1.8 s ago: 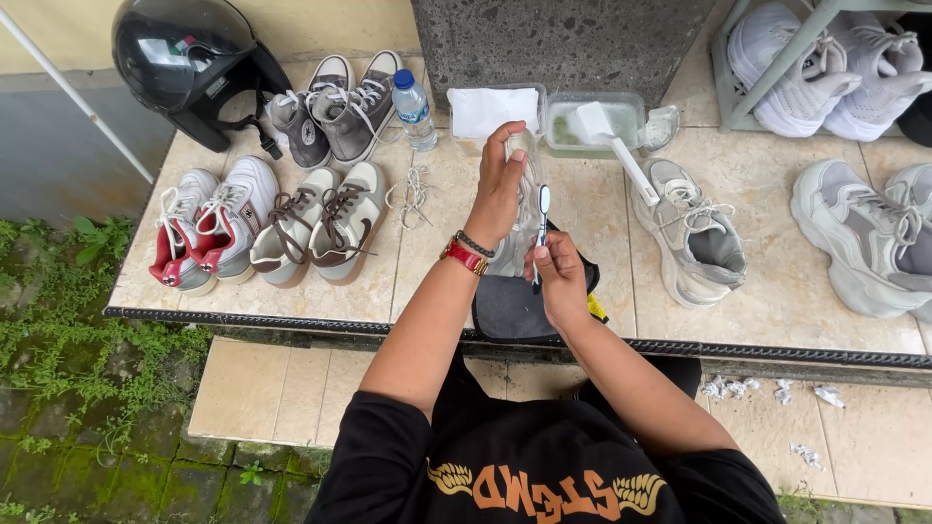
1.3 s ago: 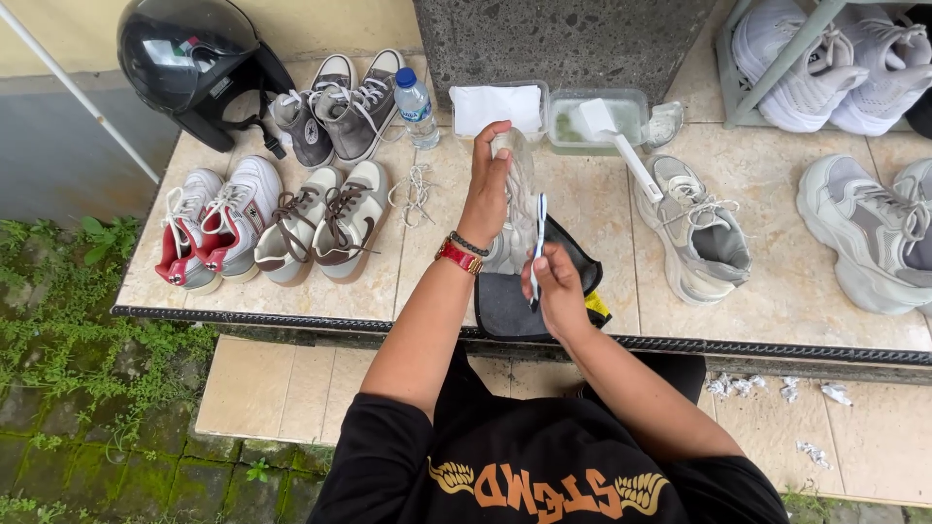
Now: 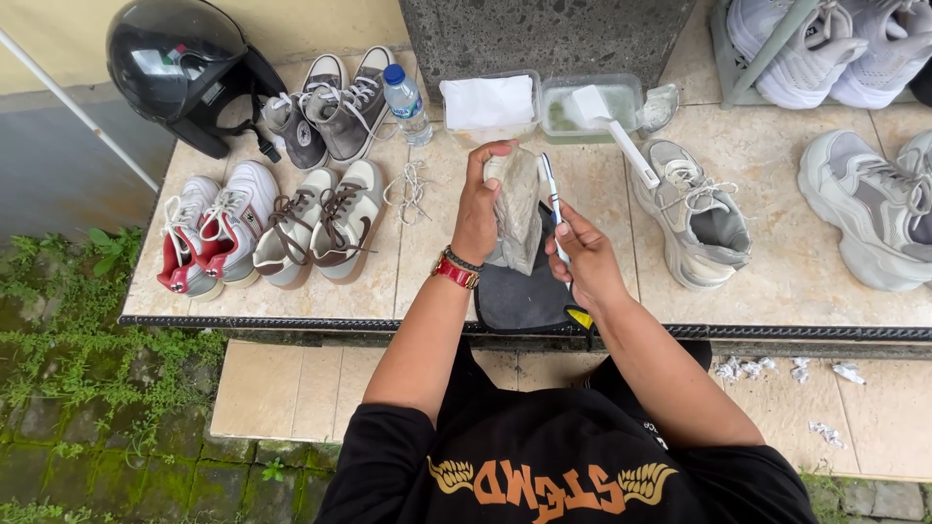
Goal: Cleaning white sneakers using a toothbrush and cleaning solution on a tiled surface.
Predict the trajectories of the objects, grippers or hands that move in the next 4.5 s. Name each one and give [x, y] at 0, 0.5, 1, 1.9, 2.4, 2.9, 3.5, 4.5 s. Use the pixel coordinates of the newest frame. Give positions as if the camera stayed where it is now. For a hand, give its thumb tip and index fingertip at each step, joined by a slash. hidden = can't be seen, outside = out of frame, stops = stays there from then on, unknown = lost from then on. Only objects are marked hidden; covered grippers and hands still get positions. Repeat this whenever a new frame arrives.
toothbrush: [558, 213] [552, 228] [554, 216] [543, 237] [544, 223] [539, 238] [534, 247] [527, 252]
left hand: [490, 176]/[507, 150] [480, 176]/[496, 152] [493, 179]/[510, 152] [483, 176]/[498, 150] [490, 180]/[503, 152] [473, 179]/[487, 151] [478, 174]/[490, 146] [483, 157]/[493, 129]
right hand: [560, 225]/[556, 204] [555, 238]/[555, 215] [555, 233]/[559, 199] [550, 244]/[552, 216] [547, 241]/[553, 208] [545, 245]/[546, 217] [540, 261]/[544, 230] [532, 275]/[540, 237]

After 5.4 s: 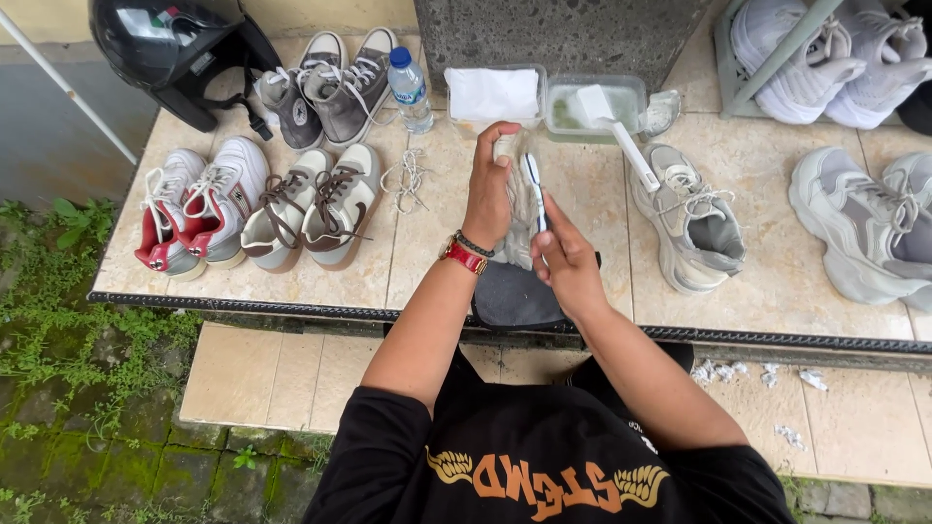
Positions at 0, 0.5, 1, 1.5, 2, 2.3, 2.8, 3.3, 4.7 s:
white sneaker: [515, 202] [515, 202] [510, 203] [513, 204] [502, 206] [506, 208] [503, 212] [496, 233] [512, 230]
toothbrush: [540, 211] [579, 156] [575, 135] [583, 142] [592, 155] stops
gray and yellow cloth: [521, 291] [521, 291] [521, 291] [521, 291] [521, 291] [530, 278] [498, 274] [474, 277] [522, 259]
left hand: [500, 155]/[515, 125] [495, 170]/[507, 138] [490, 172]/[502, 141] [506, 172]/[500, 130] [489, 173]/[483, 135] [491, 179]/[483, 140] [494, 188]/[494, 150] [491, 198]/[485, 169] [529, 222]/[510, 147]
right hand: [544, 234]/[547, 199] [579, 157]/[581, 146] [579, 141]/[581, 134] [589, 164]/[596, 161] [567, 236]/[583, 234] [586, 221]/[587, 225] [575, 132]/[569, 135] [510, 140]/[492, 159] [532, 150]/[530, 155]

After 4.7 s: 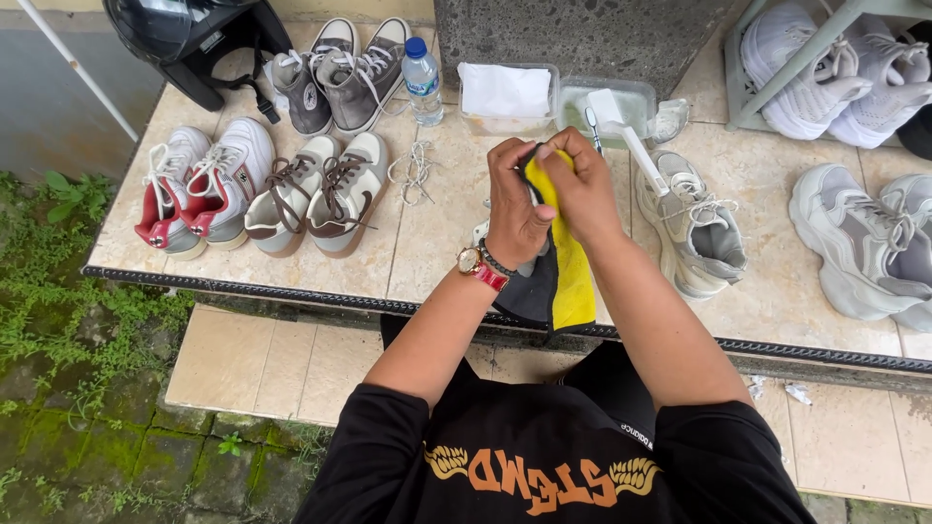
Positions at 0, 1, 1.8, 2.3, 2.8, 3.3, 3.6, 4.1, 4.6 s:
white sneaker: [527, 226] [533, 205] [540, 213] [535, 210] [535, 207] [525, 213] [534, 214] stops
gray and yellow cloth: [558, 247] [551, 252] [577, 228] [562, 252] [569, 235] [545, 259] [568, 238] [556, 246] [573, 249]
left hand: [547, 218]/[530, 143] [522, 179]/[529, 162] [527, 183]/[537, 169] [514, 182]/[520, 168] [518, 178]/[526, 167] [495, 188]/[503, 175] [512, 187]/[521, 176] [513, 190]/[522, 178] [517, 181]/[525, 171]
right hand: [549, 148]/[547, 153] [562, 180]/[547, 181] [571, 170]/[560, 178] [559, 193]/[554, 201] [559, 175]/[540, 175] [540, 215]/[529, 213] [579, 175]/[571, 164] [557, 191]/[547, 180] [561, 178]/[558, 176]

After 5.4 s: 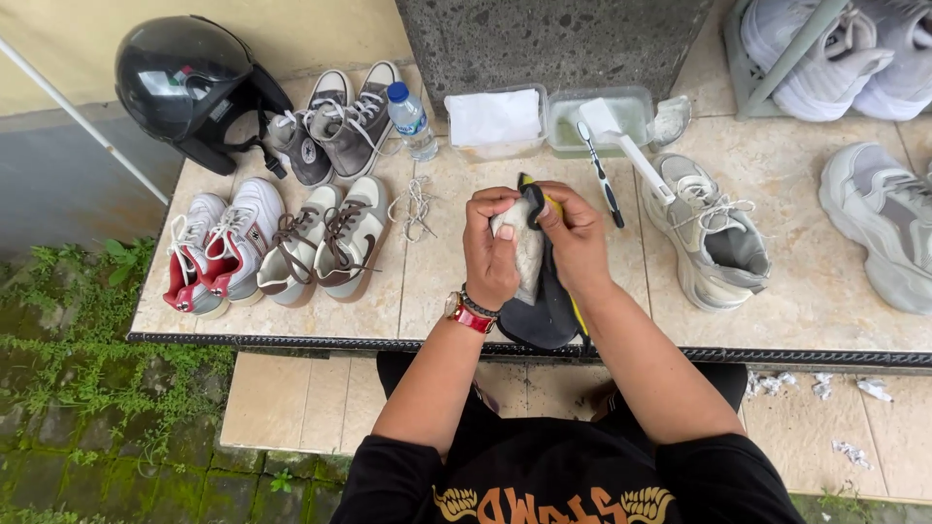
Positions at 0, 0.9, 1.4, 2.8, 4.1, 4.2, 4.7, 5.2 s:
white sneaker: [524, 245] [514, 239] [521, 241] [539, 252] [534, 246] [535, 245] [540, 242] [547, 230]
gray and yellow cloth: [548, 277] [561, 272] [553, 291] [565, 277] [567, 282] stops
left hand: [502, 222]/[511, 210] [482, 209]/[508, 189] [487, 212]/[523, 178] [564, 190]/[556, 168] [554, 180]/[545, 162] [557, 179]/[548, 161] stops
right hand: [537, 199]/[531, 193] [596, 221]/[594, 217] [547, 250]/[548, 245] [566, 217]/[581, 206] [565, 217]/[578, 214] [564, 213]/[581, 205] [579, 218]/[579, 196] [578, 238]/[590, 221]

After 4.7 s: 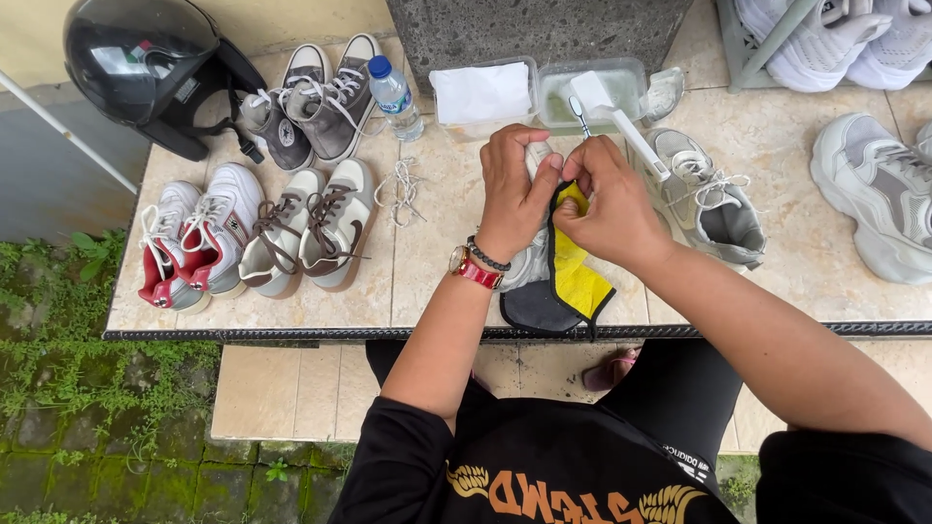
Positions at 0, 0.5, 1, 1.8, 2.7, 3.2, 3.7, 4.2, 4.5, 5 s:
white sneaker: [534, 227] [542, 214] [544, 224] [537, 222] [542, 224] [539, 223] [539, 228] [513, 222] [524, 223] [501, 227]
gray and yellow cloth: [565, 266] [564, 270] [574, 262] [569, 266] [567, 273] [561, 279] [569, 263] [550, 280] [564, 271] [569, 274]
left hand: [557, 159]/[545, 138] [553, 154]/[540, 134] [564, 149]/[547, 129] [544, 137]/[522, 124] [539, 142]/[519, 129] [531, 146]/[514, 134] [536, 159]/[520, 143] [489, 149]/[481, 137] [511, 159]/[500, 142] [527, 210]/[465, 150]
right hand: [574, 201]/[574, 177] [572, 221]/[584, 202] [563, 201]/[575, 188] [562, 186]/[566, 175] [567, 209]/[567, 197] [557, 216]/[559, 209] [556, 196]/[570, 182] [534, 250]/[548, 242] [564, 212]/[577, 205] [593, 252]/[605, 227]

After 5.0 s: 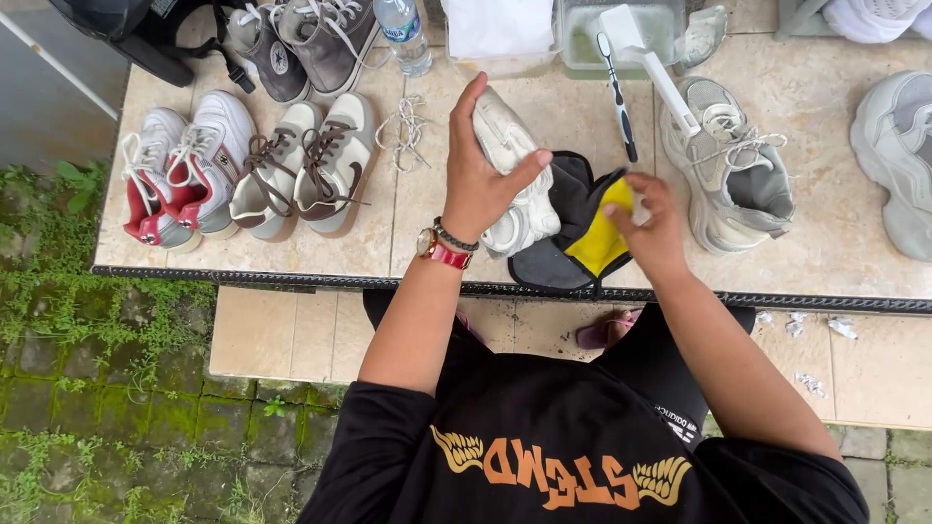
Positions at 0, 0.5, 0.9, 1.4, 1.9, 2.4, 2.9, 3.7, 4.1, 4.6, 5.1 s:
white sneaker: [515, 172] [443, 175] [413, 174] [355, 187] [388, 184] [419, 181] [506, 273] [411, 274] [393, 255] [379, 240] [481, 151]
gray and yellow cloth: [580, 229] [562, 222] [515, 253] [507, 155] [580, 322] [599, 321] [644, 253] [640, 272] [596, 92] [534, 184] [530, 201]
left hand: [546, 154]/[481, 81] [490, 187]/[405, 114] [465, 188]/[366, 128] [417, 204]/[297, 146] [446, 198]/[346, 136] [470, 196]/[382, 122] [511, 320]/[581, 221] [377, 306]/[462, 186] unknown
right hand: [608, 207]/[624, 180] [609, 199]/[598, 167] [526, 245]/[495, 229] [559, 166]/[540, 119] [588, 317]/[566, 326] [624, 294]/[623, 297] [646, 205]/[688, 210] [788, 240]/[774, 220] [764, 17]/[783, 15] [628, 246]/[600, 225] [542, 211]/[543, 173]

